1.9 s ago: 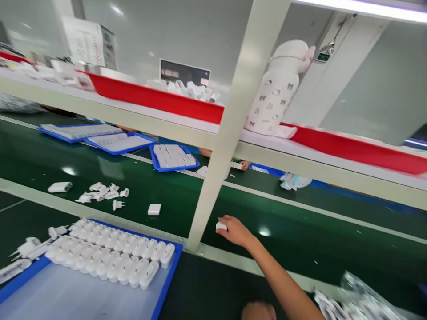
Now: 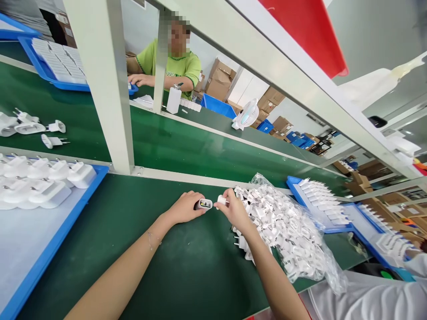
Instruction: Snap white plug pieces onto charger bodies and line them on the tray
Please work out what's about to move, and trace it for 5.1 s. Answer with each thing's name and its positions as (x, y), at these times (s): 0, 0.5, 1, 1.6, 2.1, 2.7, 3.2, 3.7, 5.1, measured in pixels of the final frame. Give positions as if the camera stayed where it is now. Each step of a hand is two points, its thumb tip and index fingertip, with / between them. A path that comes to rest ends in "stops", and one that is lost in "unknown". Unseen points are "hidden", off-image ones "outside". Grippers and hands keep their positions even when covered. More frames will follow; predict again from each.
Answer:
white charger body: (205, 204) (203, 204) (204, 205) (172, 203) (49, 201) hidden hidden hidden hidden
white plug piece: (222, 200) (208, 201) (207, 201) (179, 198) hidden hidden hidden hidden hidden
white charger body: (80, 143) (80, 143) (80, 143) (80, 143) (80, 143) (80, 143) (188, 162) (191, 200) (194, 202)
white plug piece: hidden hidden hidden (227, 202) (227, 202) (227, 202) (224, 200) (222, 196) (202, 197)
left hand: (205, 210)/(205, 205) (207, 209)/(204, 206) (205, 203)/(202, 204) (174, 210)/(171, 202) (68, 204)/(37, 220) (169, 196)/(167, 191) (207, 166)/(205, 163) (204, 205)/(208, 198) (204, 206)/(200, 203)
right hand: (216, 203)/(222, 199) (208, 202)/(206, 200) (207, 203)/(207, 204) (198, 223)/(201, 205) (191, 230)/(187, 221) (190, 224)/(186, 217) (231, 202)/(233, 192) (229, 200)/(227, 192) (204, 198)/(202, 197)

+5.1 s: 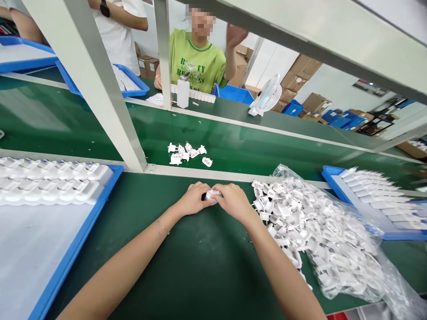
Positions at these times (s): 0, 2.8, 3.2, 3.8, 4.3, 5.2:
bunch of white plug pieces: (187, 154) (240, 179) (238, 187) (233, 198) (233, 198) hidden
white charger body: (37, 143) (37, 143) (37, 143) (217, 163) (205, 179) (213, 188)
white plug piece: hidden hidden hidden (237, 175) (236, 175) (220, 185)
left hand: (216, 202)/(212, 199) (237, 178)/(239, 169) (235, 157)/(236, 150) (229, 164)/(228, 155) (208, 191)/(212, 167) (206, 195)/(210, 189)
right hand: (215, 195)/(214, 194) (234, 163)/(236, 168) unknown

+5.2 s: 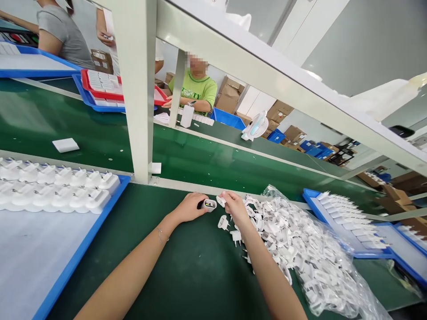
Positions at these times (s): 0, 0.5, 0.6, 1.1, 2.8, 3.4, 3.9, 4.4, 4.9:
white charger body: (209, 204) (208, 205) (209, 205) (210, 206) outside hidden hidden hidden hidden
white plug piece: (221, 200) (214, 199) (210, 200) (212, 201) hidden hidden hidden hidden hidden
white charger body: (155, 168) (155, 168) (155, 168) (155, 168) (199, 196) (195, 227) stops
white charger body: (65, 145) (65, 145) (65, 145) (65, 145) (65, 145) (65, 145) (178, 166) (195, 208) (202, 225)
white plug piece: hidden hidden hidden hidden hidden (236, 214) (245, 207) (227, 215) (212, 209)
left hand: (207, 209)/(210, 204) (208, 209)/(211, 203) (208, 209)/(210, 204) (209, 209)/(211, 203) outside (193, 227)/(192, 207) (175, 169)/(170, 153) (192, 200)/(190, 195) (196, 235)/(195, 198)
right hand: (222, 193)/(220, 196) (215, 201)/(213, 198) (213, 202)/(209, 200) (213, 203)/(210, 202) (198, 199)/(196, 191) (240, 217)/(234, 209) (247, 208)/(242, 203) (227, 219)/(226, 213) (215, 212)/(214, 206)

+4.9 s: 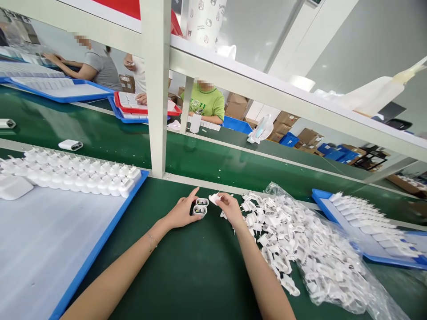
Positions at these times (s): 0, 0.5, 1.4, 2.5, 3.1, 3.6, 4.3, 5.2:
white charger body: (199, 211) (201, 211) (202, 212) (202, 222) (201, 224) (202, 223) (202, 227) (206, 224)
white plug piece: (214, 198) (204, 199) stops
white plug piece: hidden hidden (224, 213) (218, 213) (203, 218) (204, 219) (203, 217) (206, 216)
left hand: (200, 219)/(199, 188) (202, 217)/(203, 191) (197, 217)/(195, 210) (202, 236)/(201, 219) (201, 229)/(196, 226) (202, 223)/(198, 224) (202, 228)/(205, 215) (206, 222)/(208, 214)
right hand: (216, 200)/(216, 196) (208, 201)/(203, 200) (225, 214)/(227, 206) (220, 220)/(219, 209) (203, 221)/(201, 219) (201, 222)/(200, 220) (207, 225)/(206, 218) (205, 232)/(206, 215)

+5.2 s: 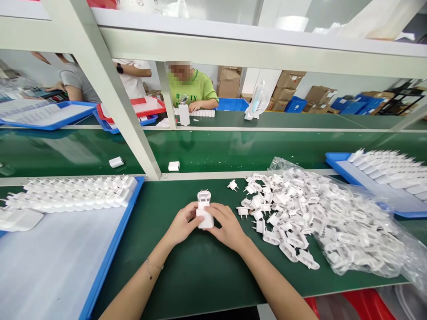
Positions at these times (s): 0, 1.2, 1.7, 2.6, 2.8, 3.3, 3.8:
white charger body: (205, 219) (201, 205) (72, 235) (34, 227) hidden hidden hidden
white charger body: (204, 199) (202, 197) (62, 230) (13, 227) hidden hidden hidden
white plug piece: (204, 195) (202, 194) (61, 226) hidden hidden hidden hidden
white plug piece: (204, 210) (201, 201) (75, 229) hidden hidden hidden hidden
white charger body: (174, 166) (174, 166) (174, 166) (174, 166) (174, 166) (228, 162) (211, 197)
white charger body: (116, 163) (116, 163) (116, 163) (116, 163) (116, 163) (176, 156) (204, 188)
left hand: (204, 216)/(206, 207) (206, 213)/(204, 191) (91, 232)/(75, 220) (46, 226)/(20, 234) (92, 216)/(87, 207) (182, 161)/(179, 154) (203, 198)/(207, 183)
right hand: (205, 226)/(203, 209) (210, 213)/(209, 194) (201, 230)/(200, 210) (200, 231)/(195, 216) (213, 195)/(213, 182) (232, 168)/(228, 161) (212, 206)/(213, 188)

